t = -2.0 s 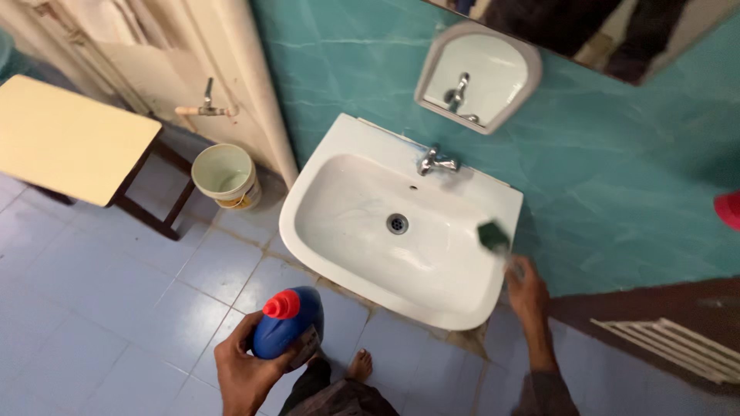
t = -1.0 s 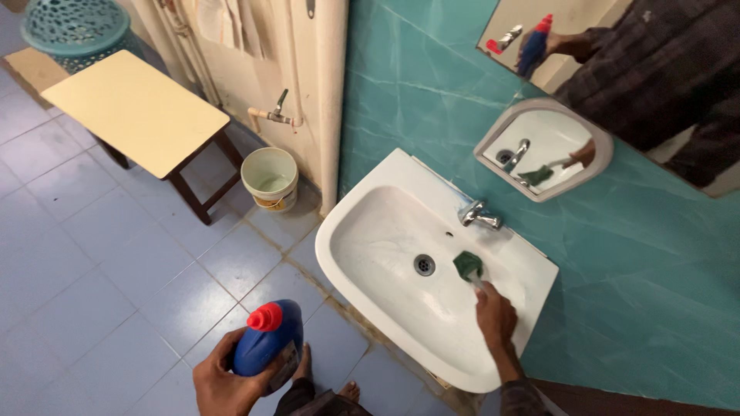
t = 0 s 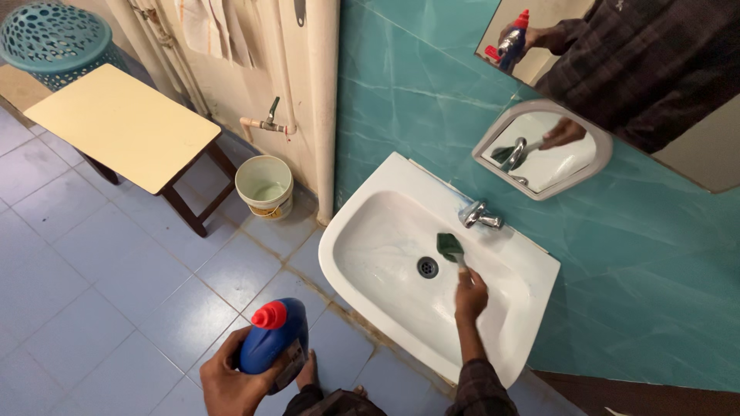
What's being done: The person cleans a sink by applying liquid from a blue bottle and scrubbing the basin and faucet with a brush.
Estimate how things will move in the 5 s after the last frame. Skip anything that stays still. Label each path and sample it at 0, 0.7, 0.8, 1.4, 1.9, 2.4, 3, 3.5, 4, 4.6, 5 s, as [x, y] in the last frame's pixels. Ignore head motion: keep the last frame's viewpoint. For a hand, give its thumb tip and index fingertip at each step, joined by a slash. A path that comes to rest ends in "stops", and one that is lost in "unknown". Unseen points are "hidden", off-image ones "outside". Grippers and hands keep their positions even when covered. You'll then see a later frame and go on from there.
blue cleaner bottle with red cap: [275, 340] [258, 327] [257, 325] [253, 316] [256, 309] [249, 306] [221, 308] [207, 315] [226, 321] [251, 325] [235, 318]
green scrub brush with grey handle: [454, 253] [470, 274] [466, 281] [459, 254] [459, 256] [491, 300] [412, 266] [414, 203] [517, 306] [421, 337] [356, 239]
left hand: [287, 356]/[259, 328] [268, 344]/[241, 317] [268, 344]/[241, 317] [260, 335]/[236, 306] [265, 326]/[241, 298] [258, 321]/[236, 296] [233, 324]/[207, 300] [221, 327]/[193, 307] [239, 336]/[213, 314] [265, 339]/[241, 315] [246, 332]/[227, 306]
right hand: [463, 266]/[467, 267] [473, 285]/[468, 290] [464, 289]/[465, 285] [473, 261]/[459, 257] [465, 269]/[457, 272] [483, 309]/[488, 311] [421, 275]/[421, 279] [417, 226]/[426, 225] [516, 323]/[526, 329] [456, 345]/[447, 360] [369, 262]/[378, 266]

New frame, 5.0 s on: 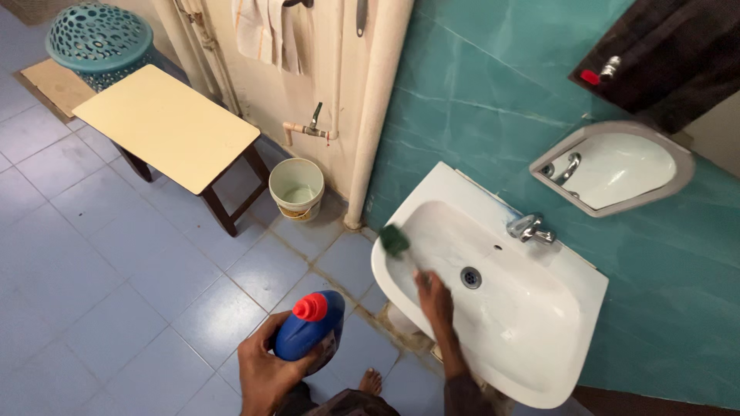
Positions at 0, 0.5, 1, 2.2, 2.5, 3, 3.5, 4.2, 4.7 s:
blue cleaner bottle with red cap: [311, 328] [267, 277] [191, 243] outside outside outside outside outside outside
green scrub brush with grey handle: [401, 248] [437, 234] [315, 219] outside outside outside outside outside outside
left hand: [323, 343]/[301, 316] [271, 293]/[259, 264] [195, 259]/[182, 233] outside outside outside outside outside outside
right hand: [415, 272]/[422, 276] [448, 265]/[434, 271] [337, 255]/[322, 268] outside/[11, 54] outside outside outside outside outside

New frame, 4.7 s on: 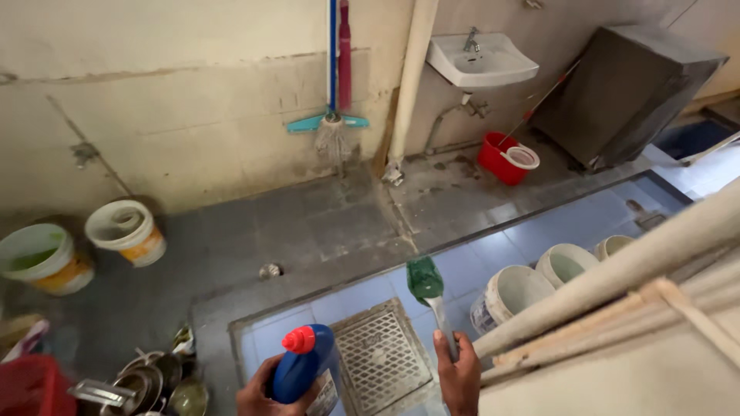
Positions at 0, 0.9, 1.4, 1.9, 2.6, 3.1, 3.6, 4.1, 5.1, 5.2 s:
blue cleaner bottle with red cap: [305, 365] [372, 144] [419, 111] [449, 74] [480, 50] [498, 41] [488, 48] [488, 38] [471, 53] [469, 52]
green scrub brush with grey handle: [432, 299] [455, 175] [492, 118] [462, 94] [540, 81] [512, 89] [486, 96] [478, 88] [452, 57] [449, 53]
left hand: [315, 382]/[292, 356] [378, 149]/[365, 139] [426, 113]/[408, 109] [455, 76]/[439, 73] [488, 50]/[471, 49] [505, 41]/[489, 41] [495, 48]/[479, 48] [493, 39]/[480, 37] [477, 52]/[462, 54] [475, 50]/[460, 53]
right hand: [438, 333]/[440, 346] [453, 192]/[460, 197] [497, 130]/[499, 131] [475, 103]/[473, 100] [556, 88]/[549, 81] [528, 96]/[524, 99] [496, 102]/[491, 107] [496, 92]/[492, 96] [462, 55]/[457, 55] [460, 53]/[456, 54]

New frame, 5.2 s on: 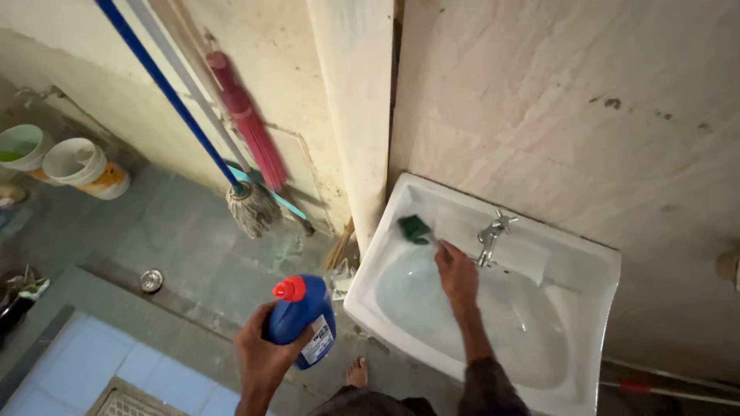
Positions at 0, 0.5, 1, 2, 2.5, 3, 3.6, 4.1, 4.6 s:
blue cleaner bottle with red cap: [302, 318] [301, 321] [302, 337] [359, 256] [419, 209] [435, 195] [432, 190] stops
green scrub brush with grey handle: [422, 235] [391, 295] [414, 205] [424, 221] [468, 249] [499, 276] [500, 251] [500, 257] [527, 257]
left hand: [310, 327]/[281, 305] [314, 329]/[281, 310] [313, 346]/[279, 328] [368, 269]/[344, 242] [420, 222]/[407, 196] [434, 201]/[432, 173] [430, 194]/[425, 170] stops
right hand: [437, 252]/[441, 243] [415, 306]/[416, 291] [429, 226]/[435, 214] [438, 243]/[433, 252] [462, 277]/[457, 281] [488, 315]/[499, 305] [487, 287]/[494, 282] [485, 288]/[493, 283] [522, 301]/[529, 288]

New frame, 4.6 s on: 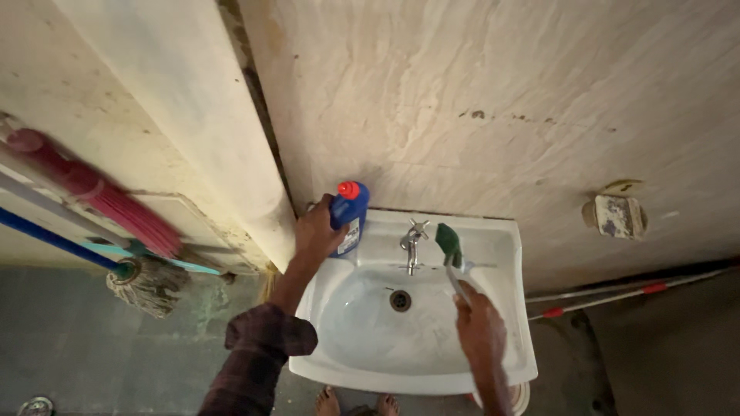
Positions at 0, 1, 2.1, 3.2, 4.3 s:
blue cleaner bottle with red cap: [348, 216] [347, 218] [349, 220] [329, 362] [333, 356]
green scrub brush with grey handle: [450, 257] [435, 260] [424, 303] [450, 262] [411, 306]
left hand: [346, 223]/[333, 200] [347, 226]/[334, 202] [350, 228]/[335, 204] [342, 368]/[305, 354] [344, 371]/[314, 349]
right hand: [458, 299]/[460, 285] [444, 298]/[447, 282] [439, 319]/[433, 323] [468, 280]/[462, 286] [432, 306]/[433, 309]

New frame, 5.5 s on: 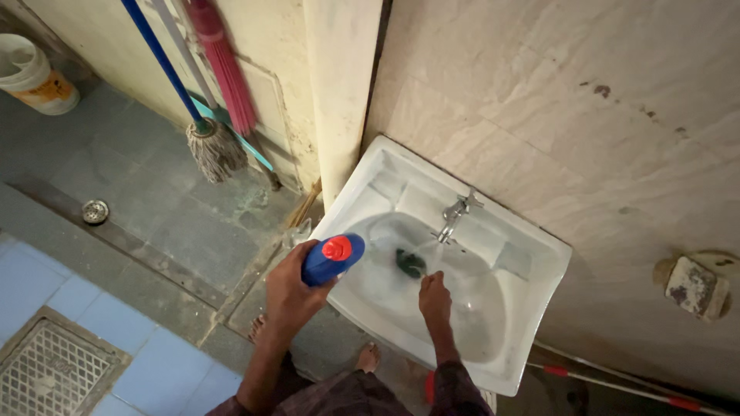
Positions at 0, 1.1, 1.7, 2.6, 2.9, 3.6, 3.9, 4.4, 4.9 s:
blue cleaner bottle with red cap: [332, 259] [329, 260] [329, 257] [350, 208] [350, 196] stops
green scrub brush with grey handle: [414, 267] [518, 270] [450, 246] [463, 258] [502, 264] [561, 262] [488, 228] [470, 243] [445, 249]
left hand: [337, 276]/[318, 242] [333, 277]/[313, 241] [333, 275]/[312, 239] [357, 216]/[335, 185] [356, 201]/[334, 175] [358, 201]/[335, 172] stops
right hand: [424, 277]/[431, 281] [524, 294]/[529, 291] [461, 277]/[469, 266] [471, 289]/[477, 284] [490, 287]/[498, 280] [582, 292]/[577, 283] [504, 253]/[504, 241] [484, 266]/[482, 267] [451, 275]/[453, 274]

